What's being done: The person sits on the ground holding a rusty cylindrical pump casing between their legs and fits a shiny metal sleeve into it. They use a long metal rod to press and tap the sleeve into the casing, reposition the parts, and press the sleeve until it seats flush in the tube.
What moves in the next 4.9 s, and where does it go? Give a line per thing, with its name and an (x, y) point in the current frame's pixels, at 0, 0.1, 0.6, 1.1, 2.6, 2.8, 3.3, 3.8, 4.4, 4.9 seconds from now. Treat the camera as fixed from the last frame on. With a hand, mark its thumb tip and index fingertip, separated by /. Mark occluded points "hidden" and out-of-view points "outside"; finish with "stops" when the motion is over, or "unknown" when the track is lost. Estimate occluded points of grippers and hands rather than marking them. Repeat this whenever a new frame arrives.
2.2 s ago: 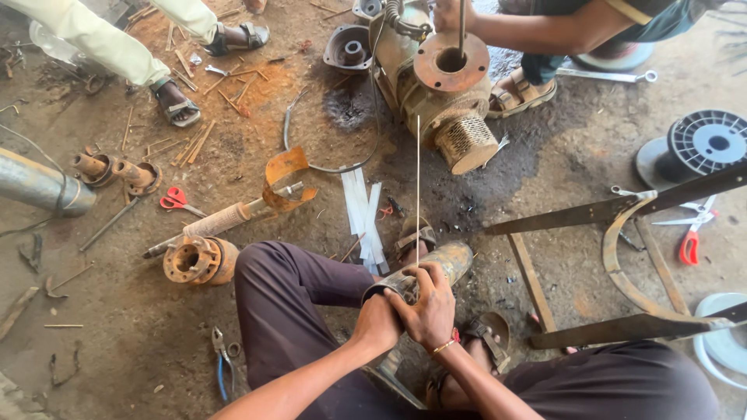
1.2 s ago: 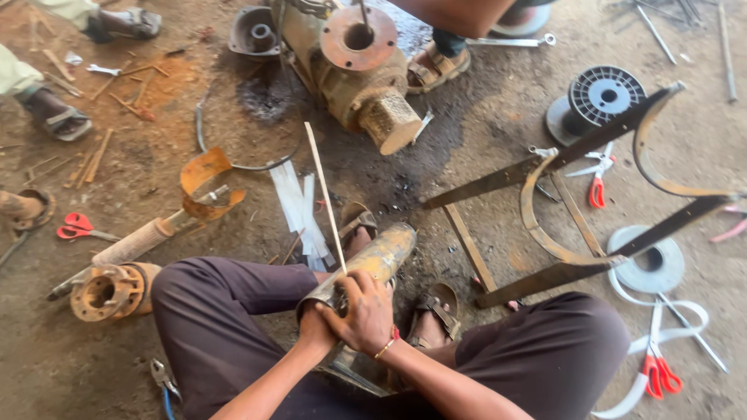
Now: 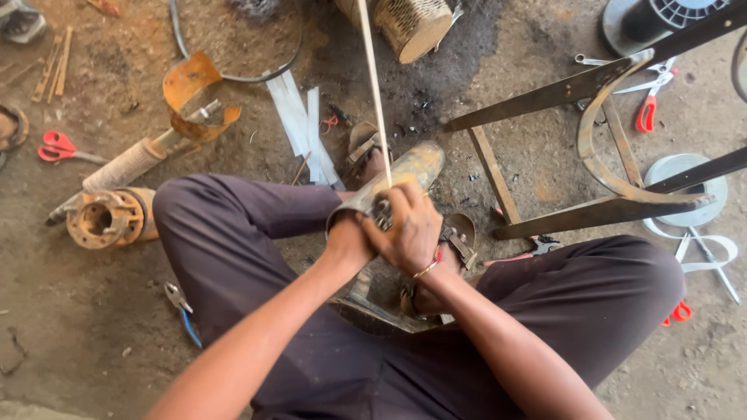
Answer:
rusty cylindrical pump casing: (394, 181) (391, 184) (414, 167) (426, 161) (417, 158) (418, 154) (414, 148) (434, 143) (436, 141) (454, 131)
long thin rod: (376, 93) (387, 96) (456, 87) (485, 95) (494, 114) (493, 116) (493, 106) (523, 110) (537, 101) (548, 61)
creased dirty white strip: hidden hidden hidden hidden hidden hidden hidden hidden (477, 161) (563, 155)
left hand: (383, 219)/(383, 206) (382, 219)/(382, 207) (419, 186)/(409, 190) (433, 173)/(428, 178) (441, 167)/(430, 155) (441, 164)/(428, 154) (431, 210)/(418, 182) (438, 165)/(419, 152) (420, 142)/(421, 141) (375, 141)/(375, 142)
right hand: (363, 216)/(382, 197) (368, 211)/(388, 194) (416, 168)/(437, 163) (443, 155)/(460, 156) (456, 147)/(472, 155) (456, 147)/(473, 153) (450, 145)/(470, 151) (474, 142)/(496, 149) (492, 139)/(508, 142) (498, 116)/(516, 121)

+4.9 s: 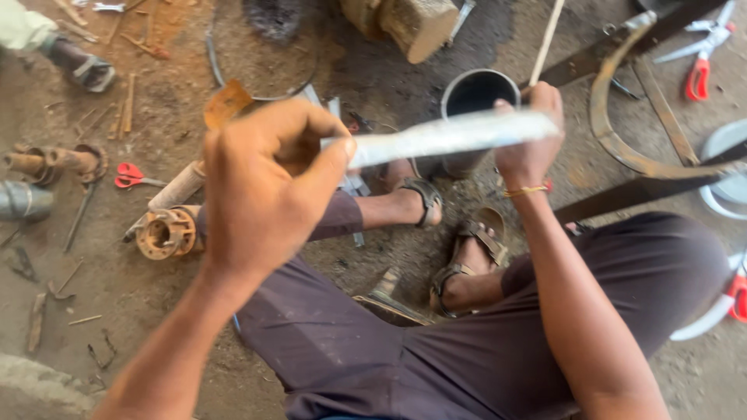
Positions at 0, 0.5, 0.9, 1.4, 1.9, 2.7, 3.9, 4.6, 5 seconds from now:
rusty cylindrical pump casing: (473, 123) (474, 124) (476, 120) (471, 127) (459, 129) (466, 101) (458, 133) stops
long thin rod: (547, 39) (548, 36) (545, 66) (551, 83) (529, 90) (515, 37) hidden (366, 170) (366, 170)
creased dirty white strip: (444, 136) (483, 213) (472, 226) (458, 224) (556, 183) (723, 113) stops
smooth white plastic strip: hidden hidden hidden hidden hidden hidden (331, 145) (324, 176) (373, 168)
left hand: (337, 142)/(339, 143) (301, 238)/(298, 232) (271, 278)/(256, 264) (266, 284)/(266, 278) (393, 279)/(396, 276) (484, 263)/(488, 253) (321, 172)/(316, 172) (303, 211)/(317, 213) (312, 240)/(321, 249)
right hand: (502, 102)/(521, 105) (510, 92)/(521, 103) (507, 97)/(519, 103) (514, 106)/(522, 112) (489, 121)/(500, 123) (507, 111)/(509, 91) unknown

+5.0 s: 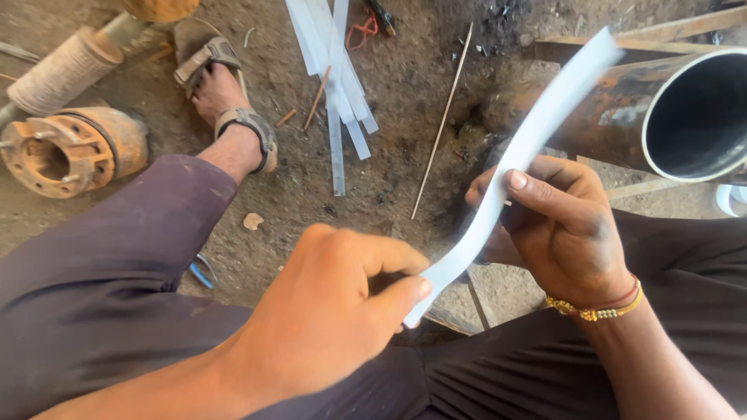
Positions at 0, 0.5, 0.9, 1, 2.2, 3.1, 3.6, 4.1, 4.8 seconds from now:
rusty cylindrical pump casing: (619, 114) (619, 114) (619, 114) (619, 114) (619, 114) (631, 179) (558, 228) (549, 235) (545, 236)
smooth white plastic strip: (511, 173) (465, 280) (457, 285) (472, 270) (632, 259) (644, 316) (573, 374) (552, 367) (549, 338)
left hand: (415, 287)/(417, 290) (415, 174)/(419, 173) (455, 211)/(455, 199) (456, 218)/(459, 203) (614, 186)/(625, 180) (614, 152)/(626, 112) (582, 250)/(582, 204) (559, 282)/(550, 225) (549, 274)/(537, 222)
right hand: (517, 172)/(491, 183) (462, 280)/(467, 284) (462, 271)/(456, 218) (457, 261)/(461, 209) (600, 231)/(639, 217) (655, 242)/(673, 237) (586, 322)/(598, 320) (562, 325)/(573, 319) (545, 333)/(547, 323)

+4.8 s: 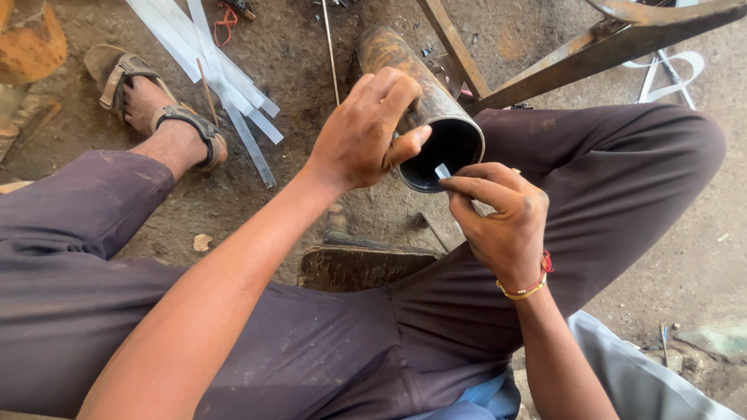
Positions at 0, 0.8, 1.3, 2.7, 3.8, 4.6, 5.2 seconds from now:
smooth white plastic strip: (458, 192) (445, 246) (434, 246) (430, 235) (437, 229) (440, 242) (445, 249)
left hand: (431, 133)/(410, 97) (430, 144)/(412, 105) (441, 159)/(421, 118) (441, 163)/(428, 120) (469, 174)/(461, 123) (468, 184)/(464, 137) (466, 189)/(464, 141)
right hand: (455, 191)/(448, 178) (429, 193)/(438, 171) (424, 183)/(437, 181) (418, 180)/(422, 183) (447, 147)/(438, 135) (438, 171)/(441, 150) (445, 172)/(439, 158)

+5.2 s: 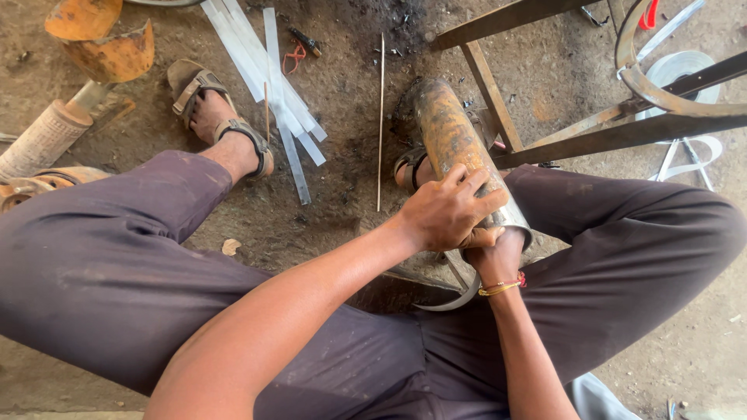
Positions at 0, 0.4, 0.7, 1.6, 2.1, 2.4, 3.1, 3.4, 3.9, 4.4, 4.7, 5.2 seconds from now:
smooth white plastic strip: (467, 292) (465, 287) (465, 290) (459, 285) (463, 278) (466, 277) (480, 278) (478, 276) (474, 274) (488, 290) (479, 291) (494, 297)
right hand: (475, 217)/(470, 204) (471, 216)/(475, 200) (487, 208)/(473, 194) (468, 228)/(471, 206) (468, 229)/(471, 214) (474, 241)/(473, 230) (480, 232)/(482, 216) (483, 233)/(482, 220) (479, 226)/(478, 212) (481, 229)/(480, 213) (483, 234)/(482, 220) (483, 235)/(482, 218)

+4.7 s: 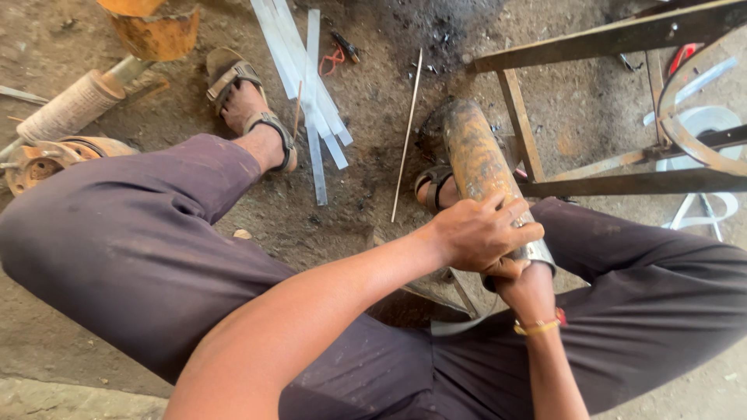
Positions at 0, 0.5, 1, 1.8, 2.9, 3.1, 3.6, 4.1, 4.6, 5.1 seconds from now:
smooth white plastic strip: (484, 317) (499, 326) (490, 319) (500, 321) (503, 322) hidden hidden hidden hidden hidden
left hand: (521, 274)/(539, 228) (522, 276)/(539, 230) (523, 277)/(539, 228) (516, 283)/(523, 228) (511, 283)/(526, 235) (508, 286)/(523, 238) (506, 291)/(519, 238) (509, 286)/(518, 240) (504, 291)/(517, 243) (502, 287)/(514, 239)
right hand: (495, 262)/(496, 247) (495, 262)/(495, 245) (497, 265)/(497, 261) (492, 273)/(492, 273) (495, 290)/(493, 286) (498, 294)/(498, 294) (494, 282)/(494, 275) (491, 285)/(491, 283) (489, 280)/(488, 270) (481, 285)/(482, 275)

